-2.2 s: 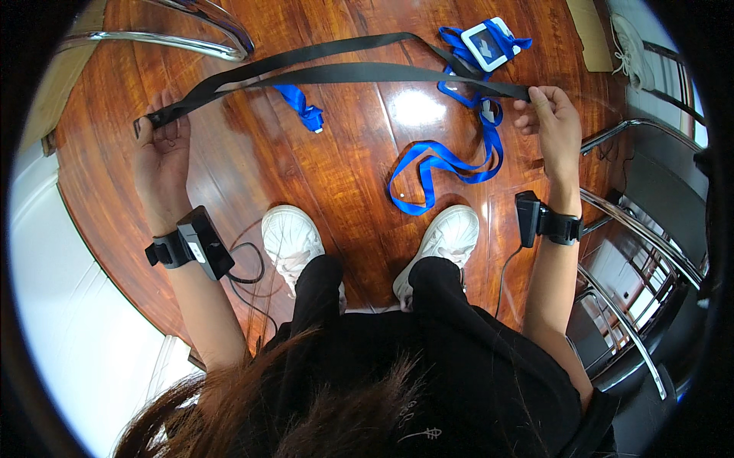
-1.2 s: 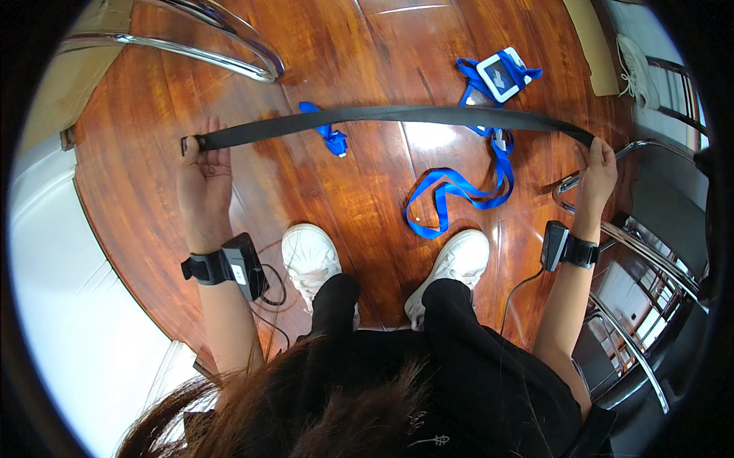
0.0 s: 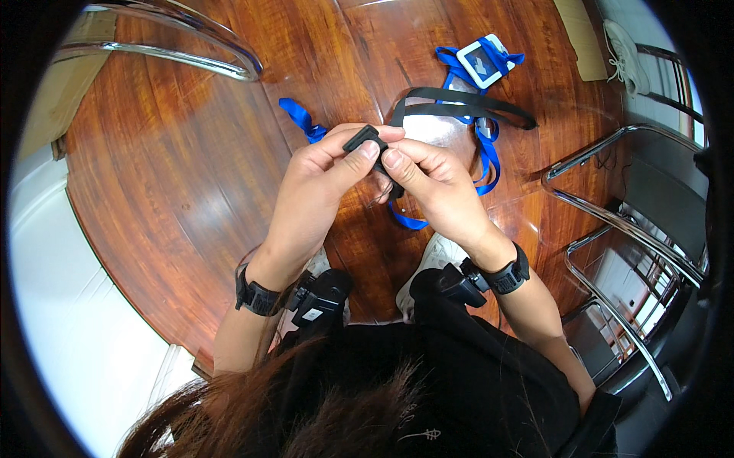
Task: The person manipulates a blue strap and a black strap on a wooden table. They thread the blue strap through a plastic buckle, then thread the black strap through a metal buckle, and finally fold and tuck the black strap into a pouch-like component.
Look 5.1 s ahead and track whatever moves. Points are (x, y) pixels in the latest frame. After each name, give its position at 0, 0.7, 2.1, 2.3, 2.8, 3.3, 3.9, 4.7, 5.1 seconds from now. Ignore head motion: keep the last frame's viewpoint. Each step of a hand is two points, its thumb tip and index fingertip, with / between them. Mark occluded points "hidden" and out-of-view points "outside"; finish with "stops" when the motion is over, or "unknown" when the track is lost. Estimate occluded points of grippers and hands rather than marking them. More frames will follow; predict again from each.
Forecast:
black strap: (376, 149) (368, 164) (370, 158) (388, 153) (384, 163) (367, 153) (365, 163) (381, 160) (380, 161)
left hand: (373, 143)/(394, 136) (354, 179)/(368, 153) (374, 165)/(365, 156) (380, 171)/(374, 167) (389, 179)/(381, 157) (373, 165)/(360, 154) (368, 173)/(371, 146) (384, 172)/(383, 141) (386, 179)/(381, 145)
right hand: (379, 154)/(363, 164) (384, 172)/(385, 165) (386, 159)/(387, 158) (397, 153)/(396, 154) (394, 161)/(387, 156) (386, 163)/(393, 167) (383, 170)/(381, 169) (394, 156)/(398, 157) (391, 158)/(400, 156)

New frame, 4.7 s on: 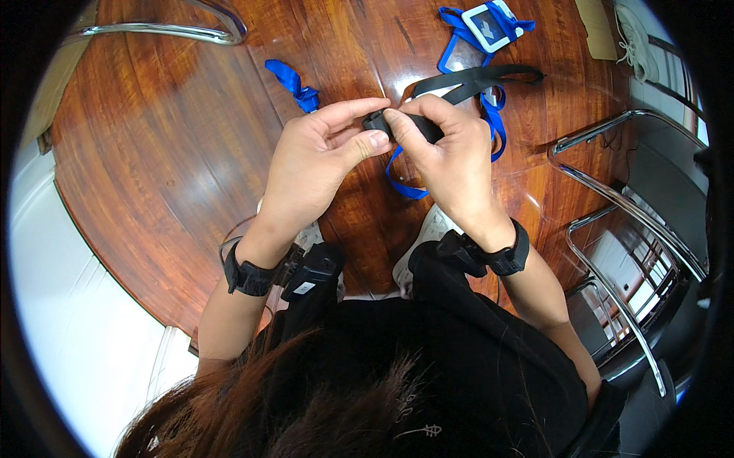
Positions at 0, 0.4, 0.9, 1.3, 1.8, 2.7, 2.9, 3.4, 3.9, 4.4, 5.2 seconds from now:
black strap: (380, 121) (379, 122) (377, 128) (370, 132) (381, 125) (377, 122) (397, 123) (392, 125) (377, 126) (383, 140) (402, 134)
left hand: (383, 134)/(382, 101) (385, 142)/(379, 105) (389, 148)/(372, 112) (384, 147)/(369, 118) (376, 131)/(387, 90) (373, 136)/(376, 102) (374, 143)/(373, 107) (360, 147)/(379, 104) (368, 147)/(383, 102) (382, 158)/(389, 121) (365, 142)/(367, 122)
right hand: (394, 117)/(399, 119) (391, 119)/(401, 117) (393, 141)/(395, 129) (380, 146)/(384, 133) (395, 126)/(385, 116) (388, 122)/(398, 126) (384, 133)/(398, 131) (379, 137)/(389, 130) (385, 134)/(379, 135) (392, 142)/(388, 155) (379, 143)/(399, 142)

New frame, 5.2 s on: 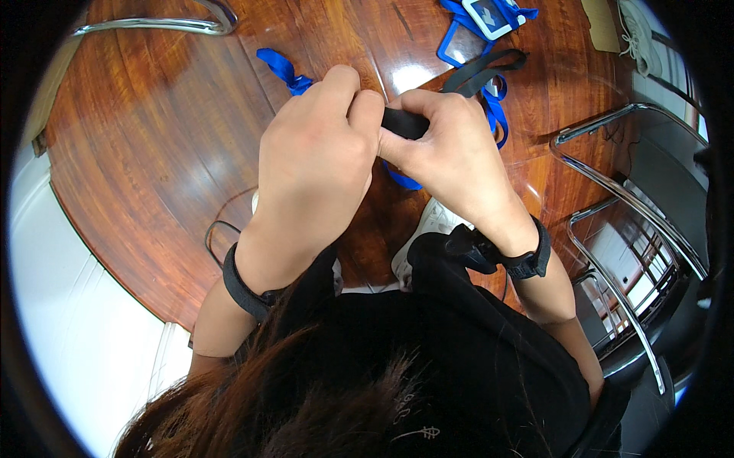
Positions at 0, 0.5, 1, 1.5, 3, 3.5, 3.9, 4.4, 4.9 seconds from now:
black strap: (400, 123) (368, 123) (370, 127) (389, 118) (373, 127) (368, 128) (395, 129) (368, 126) (392, 121)
left hand: (360, 132)/(363, 110) (367, 145)/(379, 98) (369, 145)/(376, 107) (363, 138)/(372, 108) (386, 151)/(392, 105) (373, 144)/(375, 109) (360, 141)/(365, 115) (372, 146)/(376, 104) (357, 135)/(363, 107)
right hand: (376, 132)/(397, 131) (377, 132)/(378, 139) (385, 128)/(392, 144) (374, 132)/(399, 138) (383, 132)/(380, 146) (388, 126)/(397, 135) (365, 139)/(396, 141) (378, 133)/(383, 140) (372, 131)/(397, 128)

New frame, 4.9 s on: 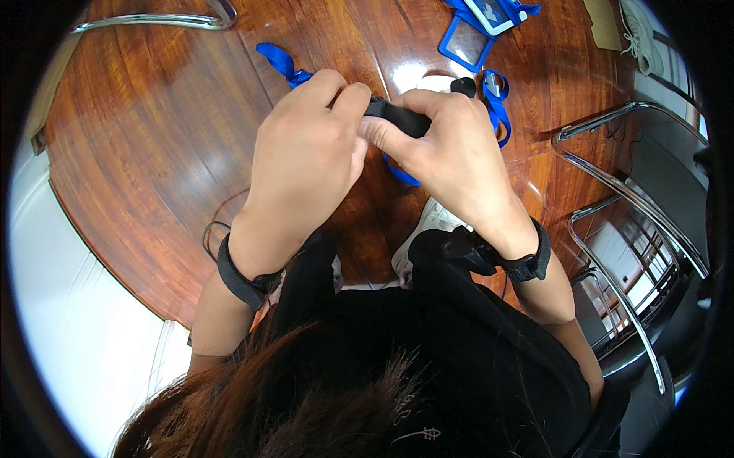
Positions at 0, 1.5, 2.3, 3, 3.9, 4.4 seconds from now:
black strap: (393, 114) (398, 117) (365, 122) (379, 124) (371, 122) (404, 123)
left hand: (357, 129)/(363, 100) (363, 141)/(374, 97) (383, 153)/(380, 104) (338, 135)/(345, 109) (379, 139)/(386, 97) (375, 142)/(390, 106)
right hand: (372, 125)/(398, 122) (375, 129)/(397, 127) (382, 118)/(384, 134) (361, 143)/(397, 140) (380, 133)/(393, 134) (374, 140)/(394, 133)

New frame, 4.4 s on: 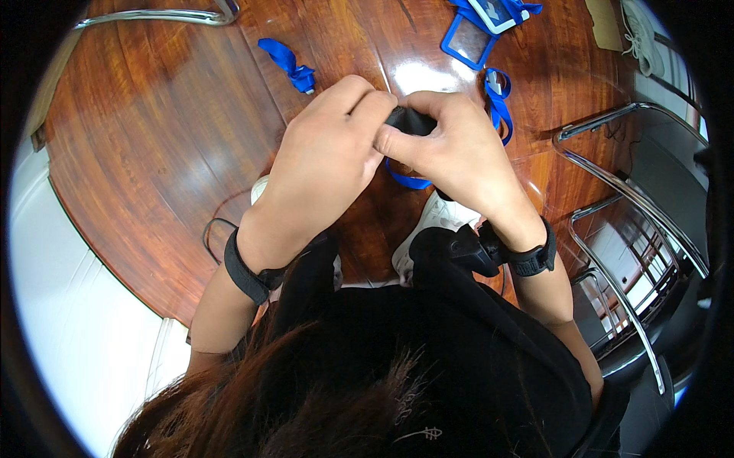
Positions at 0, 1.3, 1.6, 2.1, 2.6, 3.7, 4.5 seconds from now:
black strap: (406, 119) (375, 115) (378, 124) (390, 108) (381, 110) (370, 116) (376, 124)
left hand: (376, 138)/(392, 101) (378, 147)/(374, 105) (368, 135)/(373, 101) (407, 141)/(401, 92) (380, 128)/(380, 90) (385, 136)/(383, 97) (368, 133)/(382, 97)
right hand: (375, 136)/(395, 129) (396, 112)/(401, 142) (383, 122)/(404, 137) (416, 93)/(405, 131) (398, 100)/(400, 123) (387, 111)/(393, 126) (388, 113)/(394, 113)

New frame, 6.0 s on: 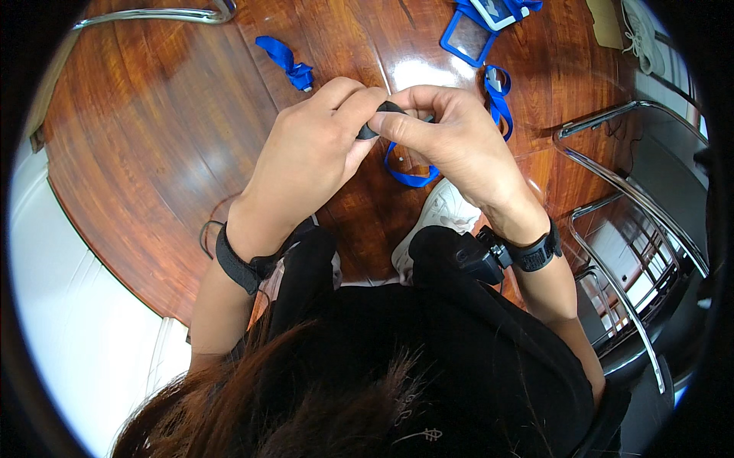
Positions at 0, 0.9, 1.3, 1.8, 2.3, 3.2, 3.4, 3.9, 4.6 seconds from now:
black strap: (380, 112) (369, 136) (363, 133) (357, 128) (358, 129) (377, 103) (379, 107) (394, 106) (388, 122)
left hand: (367, 138)/(383, 97) (386, 159)/(379, 142) (388, 162)/(378, 145) (385, 164)/(364, 145) (395, 150)/(383, 119) (386, 121)/(388, 96) (386, 129)/(391, 96) (393, 124)/(389, 131) (412, 135)/(395, 134)
right hand: (375, 121)/(377, 122) (401, 134)/(371, 119) (390, 137)/(374, 108) (381, 124)/(383, 105) (368, 133)/(365, 100) (410, 89)/(404, 68) (419, 79)/(412, 64) (426, 80)/(422, 71) (427, 83)/(416, 80)

